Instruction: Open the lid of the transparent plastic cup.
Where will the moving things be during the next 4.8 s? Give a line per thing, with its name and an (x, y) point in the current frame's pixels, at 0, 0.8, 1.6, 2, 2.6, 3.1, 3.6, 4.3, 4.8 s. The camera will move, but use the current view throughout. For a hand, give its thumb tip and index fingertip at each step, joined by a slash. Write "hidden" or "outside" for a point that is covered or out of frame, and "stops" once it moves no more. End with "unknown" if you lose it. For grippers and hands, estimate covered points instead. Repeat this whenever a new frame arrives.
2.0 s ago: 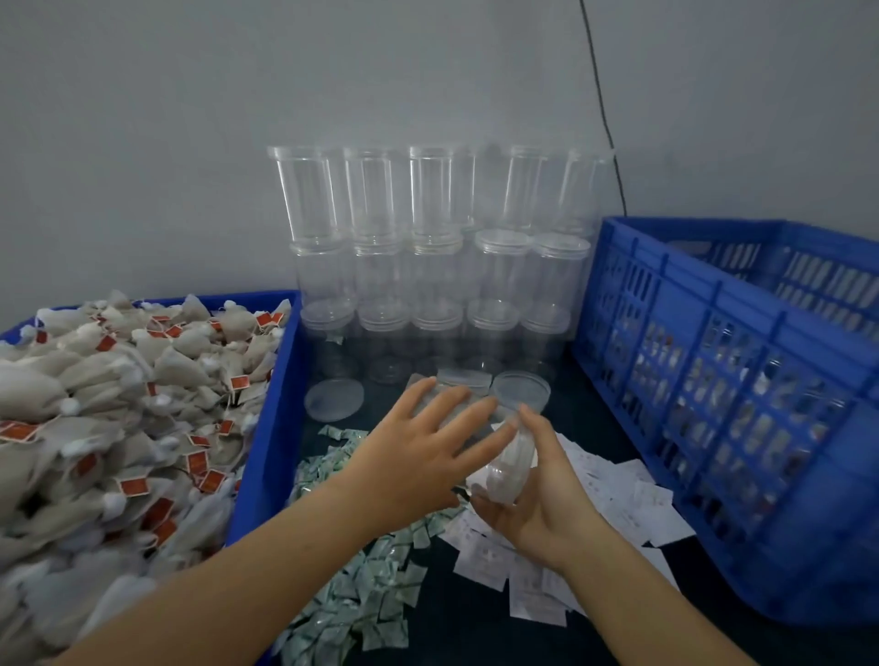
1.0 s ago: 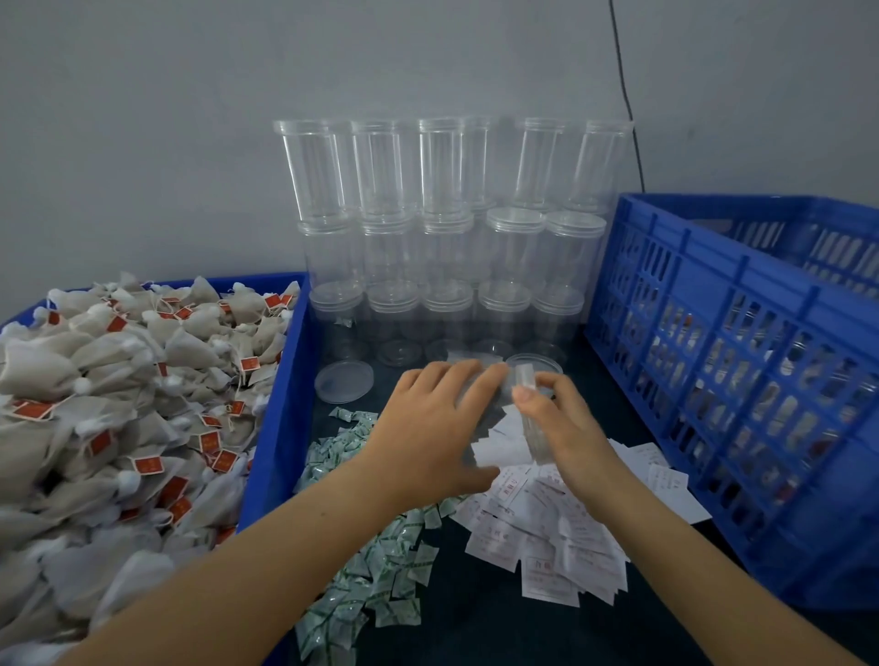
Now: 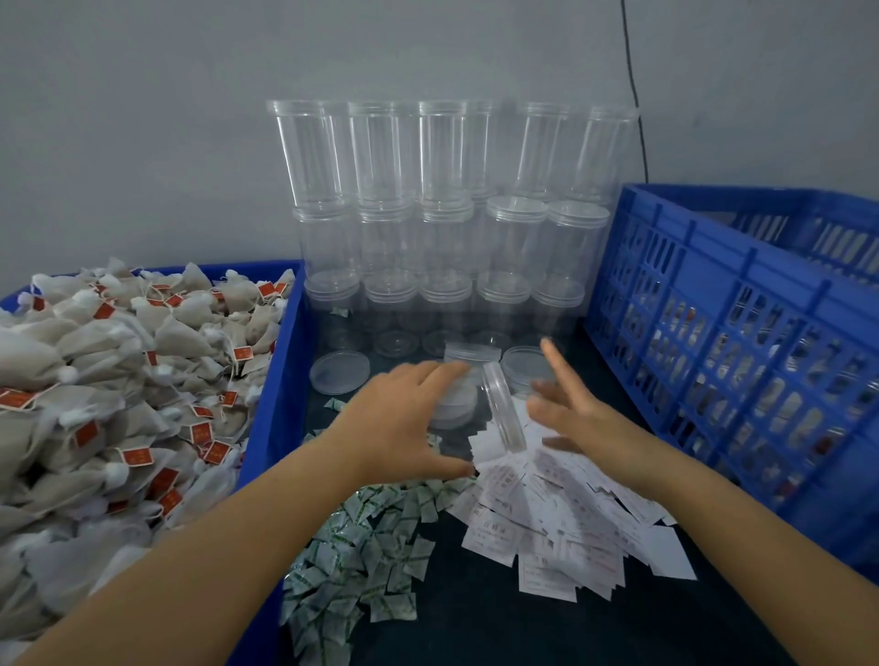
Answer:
transparent plastic cup: (450, 423) (473, 416) (463, 469) (462, 489) (455, 440) (465, 448) (483, 469) (476, 455) (468, 441)
translucent plastic lid: (504, 406) (522, 412) (528, 441) (541, 437) (511, 430) (528, 423) (554, 415) (534, 439) (616, 347)
left hand: (478, 467)/(473, 355) (489, 458)/(489, 364) (479, 489)/(498, 407) (481, 451)/(515, 428) (477, 475)/(502, 366) (493, 476)/(511, 365) (489, 442)/(518, 404) (494, 485)/(507, 371) (494, 466)/(494, 358)
right hand: (517, 392)/(530, 330) (515, 400)/(501, 358) (540, 486)/(483, 381) (507, 461)/(463, 396) (491, 409)/(476, 404) (532, 437)/(500, 374) (560, 426)/(505, 353) (511, 410)/(480, 409) (593, 342)/(623, 308)

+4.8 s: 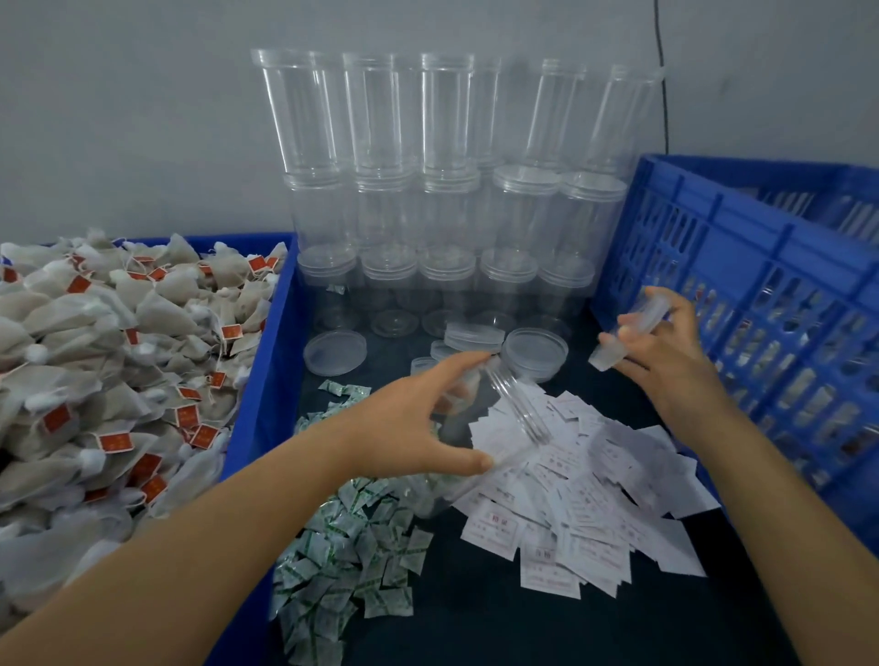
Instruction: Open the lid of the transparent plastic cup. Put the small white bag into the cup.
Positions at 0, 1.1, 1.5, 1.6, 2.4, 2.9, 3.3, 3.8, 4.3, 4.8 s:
transparent plastic cup: (470, 433) (463, 396) (454, 364) (455, 363) (404, 446) (361, 503) (360, 504) (363, 501) (369, 502) (380, 499)
translucent plastic lid: (630, 332) (536, 336) stops
small white tea bag: hidden hidden hidden hidden hidden hidden hidden (117, 352) (340, 415) (378, 473)
left hand: (497, 459)/(500, 343) (487, 437)/(474, 328) (486, 405)/(432, 284) (480, 405)/(427, 282) (271, 344)/(276, 258) (75, 388)/(71, 340) (43, 385)/(44, 383) (103, 334)/(102, 339) (340, 394)/(337, 391) (365, 432)/(386, 419)
right hand: (606, 326)/(640, 289) (514, 345)/(566, 307) (516, 323)/(528, 294) (482, 372)/(505, 311) (383, 482)/(422, 373) (328, 596)/(379, 427) (338, 592)/(387, 425) (336, 591)/(388, 423) (339, 564)/(386, 419) (332, 563)/(387, 413)

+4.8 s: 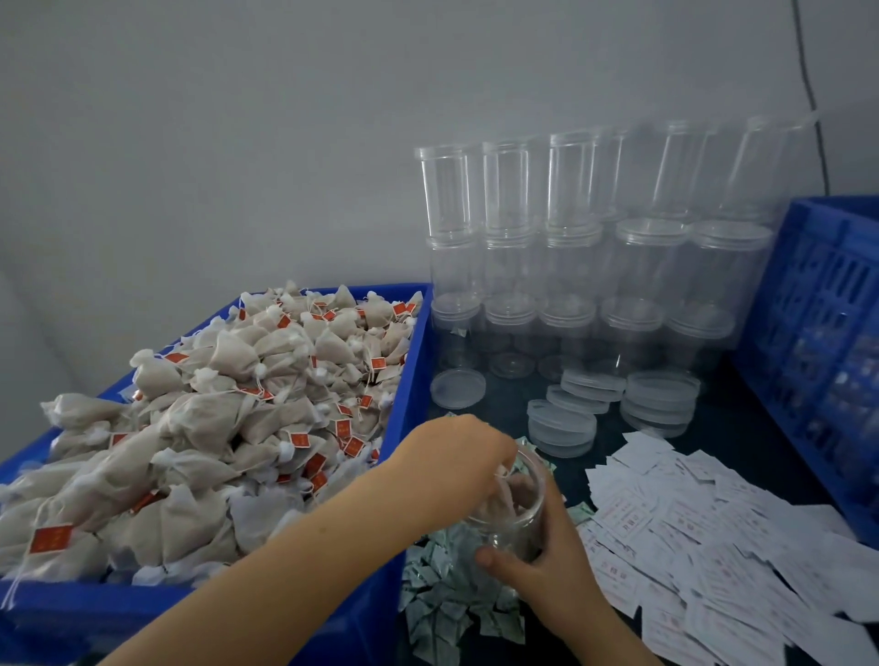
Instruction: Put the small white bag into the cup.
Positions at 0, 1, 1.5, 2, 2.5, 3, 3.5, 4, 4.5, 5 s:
small white tea bag: (500, 497) (487, 571) (486, 567) (483, 563) (483, 565) (485, 560) (488, 561) (490, 562) (492, 563) (487, 568)
small white tea bag: hidden hidden hidden (244, 364) (254, 333) (381, 349) (469, 436) (502, 499) (498, 512) (494, 515)
left hand: (491, 457)/(508, 449) (463, 372)/(470, 378) (276, 362)/(228, 322) (260, 367)/(240, 358) (271, 325)/(241, 354) (397, 342)/(385, 346) (489, 438)/(449, 432) (514, 468)/(501, 471) (519, 471)/(511, 478) (357, 396)/(355, 379)
right hand: (460, 566)/(511, 443) (470, 581)/(505, 455) (463, 592)/(500, 457) (465, 592)/(502, 458) (468, 594)/(503, 459) (463, 579)/(503, 451) (469, 564)/(501, 451) (469, 557)/(502, 449) (469, 567)/(499, 449) (471, 577)/(503, 456)

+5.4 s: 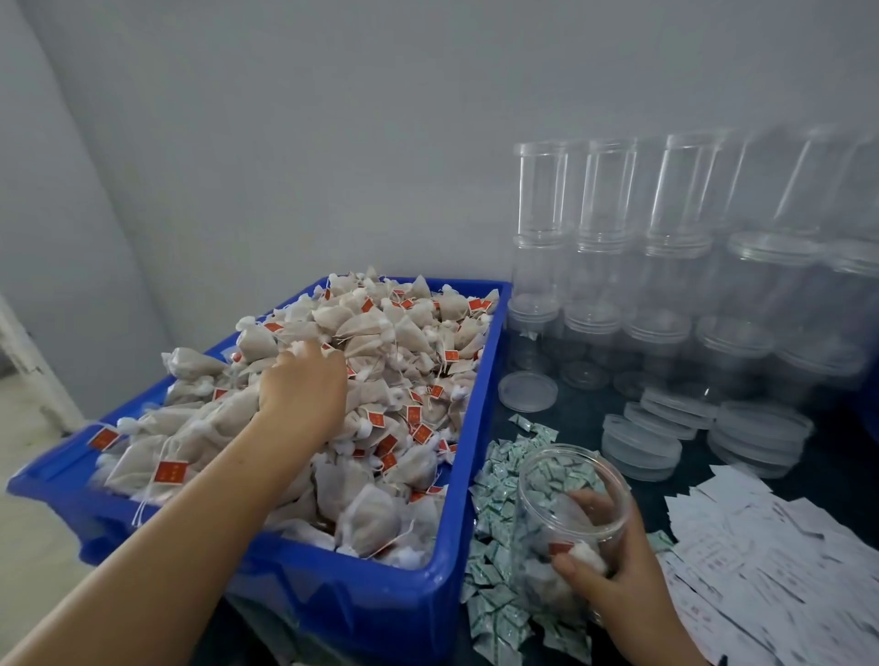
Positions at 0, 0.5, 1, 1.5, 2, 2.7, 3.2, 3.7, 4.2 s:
small white tea bag: (308, 352) (309, 358) (383, 339) (559, 457) (570, 539) hidden hidden (566, 527) (568, 523)
left hand: (331, 403)/(326, 362) (303, 404)/(301, 383) (379, 335)/(368, 338) (570, 484)/(569, 450) (568, 485)/(565, 497) (585, 521)/(582, 529) (600, 514)/(591, 530) (428, 357)/(432, 341) (342, 381)/(335, 375)
right hand: (544, 591)/(586, 469) (544, 584)/(586, 462) (545, 592)/(573, 469) (539, 583)/(569, 469) (534, 571)/(575, 462) (540, 573)/(579, 466) (545, 578)/(582, 471) stops

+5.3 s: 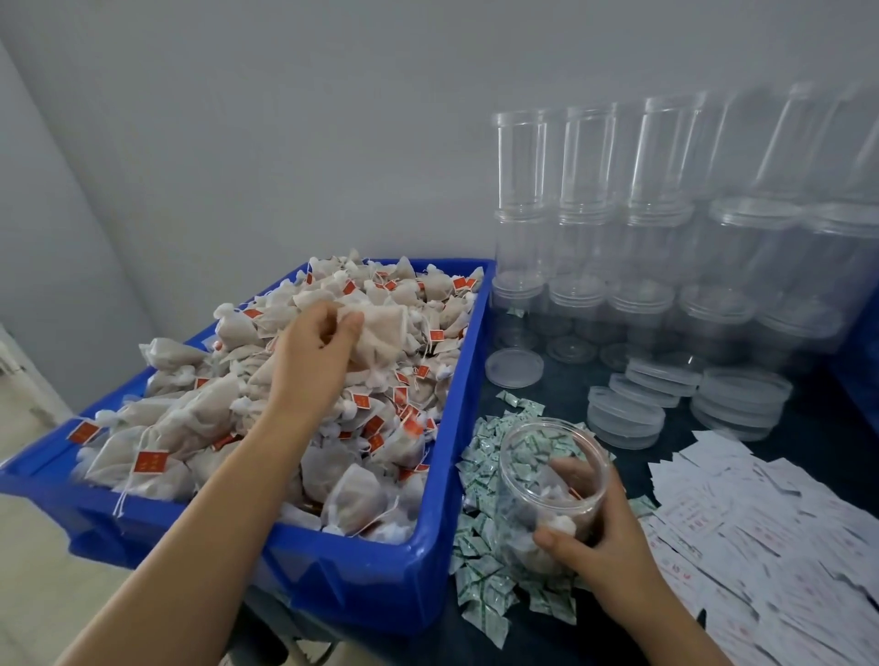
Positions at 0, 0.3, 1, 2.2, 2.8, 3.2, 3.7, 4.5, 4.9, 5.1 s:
small white tea bag: (376, 336) (473, 344) (563, 454) (540, 513) hidden hidden hidden (543, 492) stops
small white tea bag: hidden hidden hidden hidden hidden hidden hidden (488, 313) (541, 402) (553, 426)
left hand: (355, 310)/(361, 325) (456, 325)/(461, 324) (552, 426)/(556, 428) (573, 477)/(573, 491) unknown
right hand: (532, 549)/(566, 434) (531, 545)/(567, 434) (528, 537)/(551, 447) (529, 550)/(560, 436) unknown

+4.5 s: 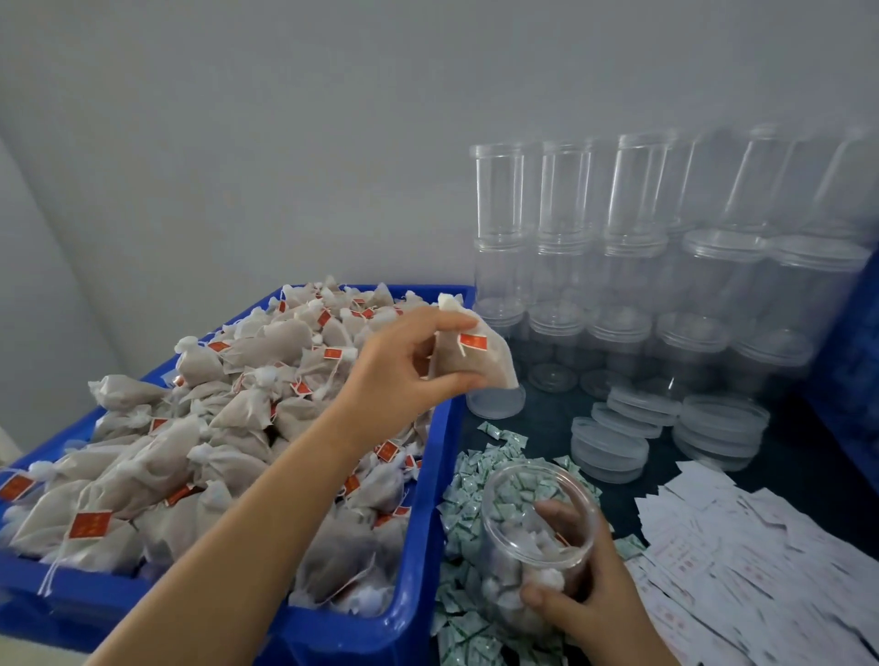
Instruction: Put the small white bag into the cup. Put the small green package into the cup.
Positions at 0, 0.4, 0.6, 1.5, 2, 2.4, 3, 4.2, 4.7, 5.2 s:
transparent plastic cup: (534, 545) (535, 551) (534, 557) (536, 558) (537, 558) (539, 553) (538, 550) (655, 575) stops
small white tea bag: (471, 352) (528, 446) (541, 470) (547, 513) (546, 536) (559, 541) (552, 545) (656, 569) stops
small green packet: hidden hidden hidden hidden hidden hidden hidden (544, 467) (547, 445) (675, 520)
left hand: (488, 377)/(482, 319) (534, 474)/(561, 412) (543, 495)/(571, 450) (552, 500)/(576, 512) (541, 518)/(569, 524) (597, 561)/(521, 594) (596, 634)/(541, 547) (537, 469)/(525, 466) (555, 449)/(540, 445) (675, 508)/(677, 513)
right hand: (512, 629)/(544, 487) (516, 601)/(550, 474) (513, 603)/(544, 478) (515, 597)/(548, 476) (514, 590)/(544, 474) (511, 589)/(548, 474) (538, 566)/(540, 461) (634, 662)/(647, 527) outside/(645, 529) (645, 648)/(661, 516)

